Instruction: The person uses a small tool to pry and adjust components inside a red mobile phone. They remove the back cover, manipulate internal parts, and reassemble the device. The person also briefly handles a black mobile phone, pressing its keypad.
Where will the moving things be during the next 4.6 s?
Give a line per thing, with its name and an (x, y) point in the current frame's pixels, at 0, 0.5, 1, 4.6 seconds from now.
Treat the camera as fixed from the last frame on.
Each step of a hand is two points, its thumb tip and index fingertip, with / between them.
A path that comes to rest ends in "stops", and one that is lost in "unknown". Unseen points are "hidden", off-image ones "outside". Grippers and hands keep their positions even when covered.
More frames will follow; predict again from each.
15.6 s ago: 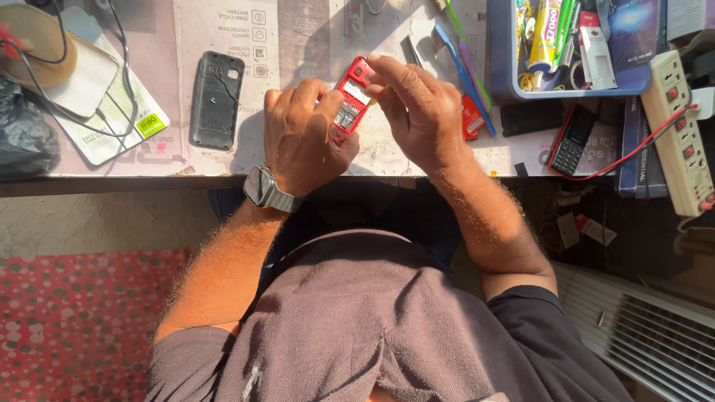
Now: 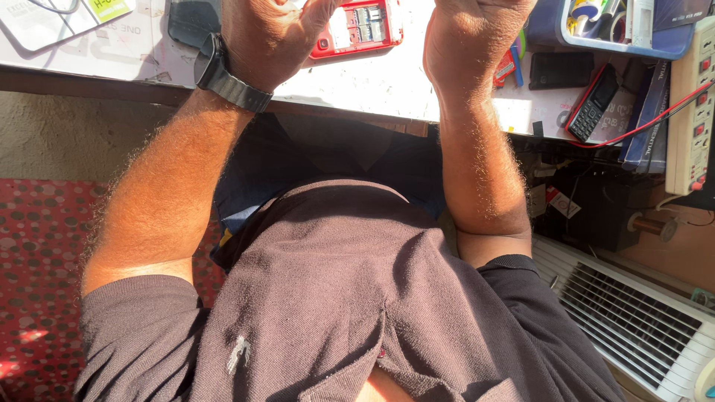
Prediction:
right hand: outside outside outside/(436, 5) outside

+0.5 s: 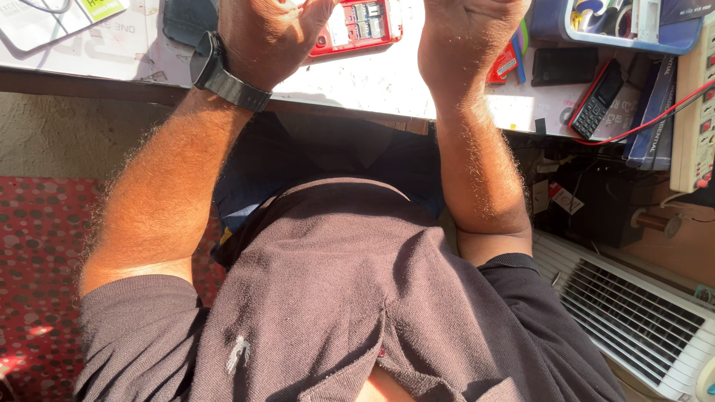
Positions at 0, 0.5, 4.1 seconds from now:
right hand: outside outside/(437, 2) outside

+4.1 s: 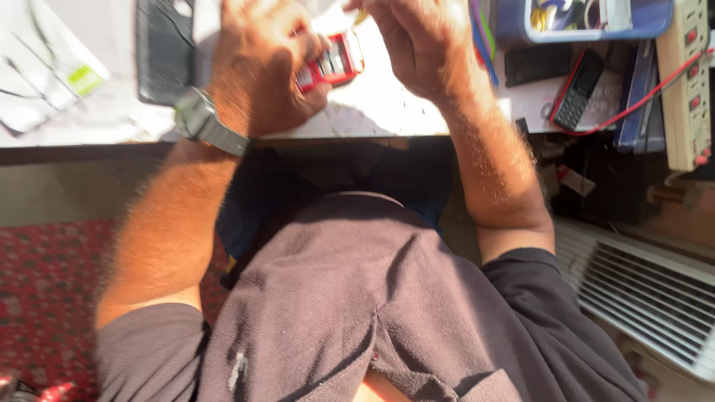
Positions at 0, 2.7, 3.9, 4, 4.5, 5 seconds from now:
red mobile phone with black keypad face: (322, 64) (325, 70) (283, 84) (307, 84) (325, 69) (330, 110)
small yellow-green pry tool: (361, 17) hidden (437, 63) stops
left hand: (318, 85)/(313, 55) (321, 84)/(303, 71) (248, 48)/(296, 68) (268, 58)/(296, 62) (301, 74)/(300, 46) (296, 119)/(287, 93)
right hand: (374, 4)/outside (412, 73)/(431, 65) (322, 135)/(338, 102) (317, 134)/(329, 100) (352, 103)/(348, 81) (360, 132)/(373, 105)

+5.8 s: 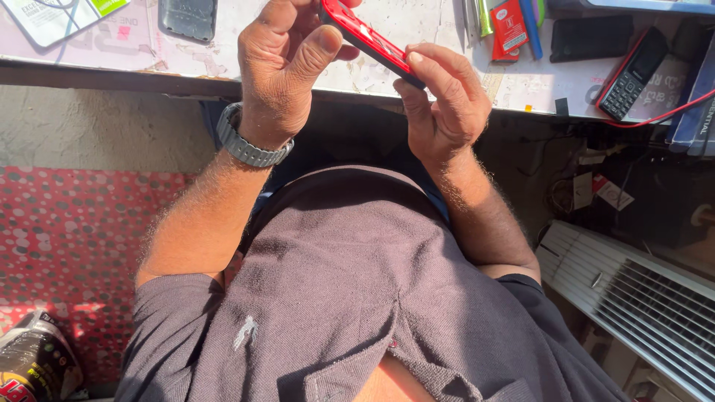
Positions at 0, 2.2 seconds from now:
red mobile phone with black keypad face: (371, 42) (343, 24)
left hand: (332, 38)/outside outside/(356, 20)
right hand: (395, 81)/(413, 58) (501, 39)/(515, 29)

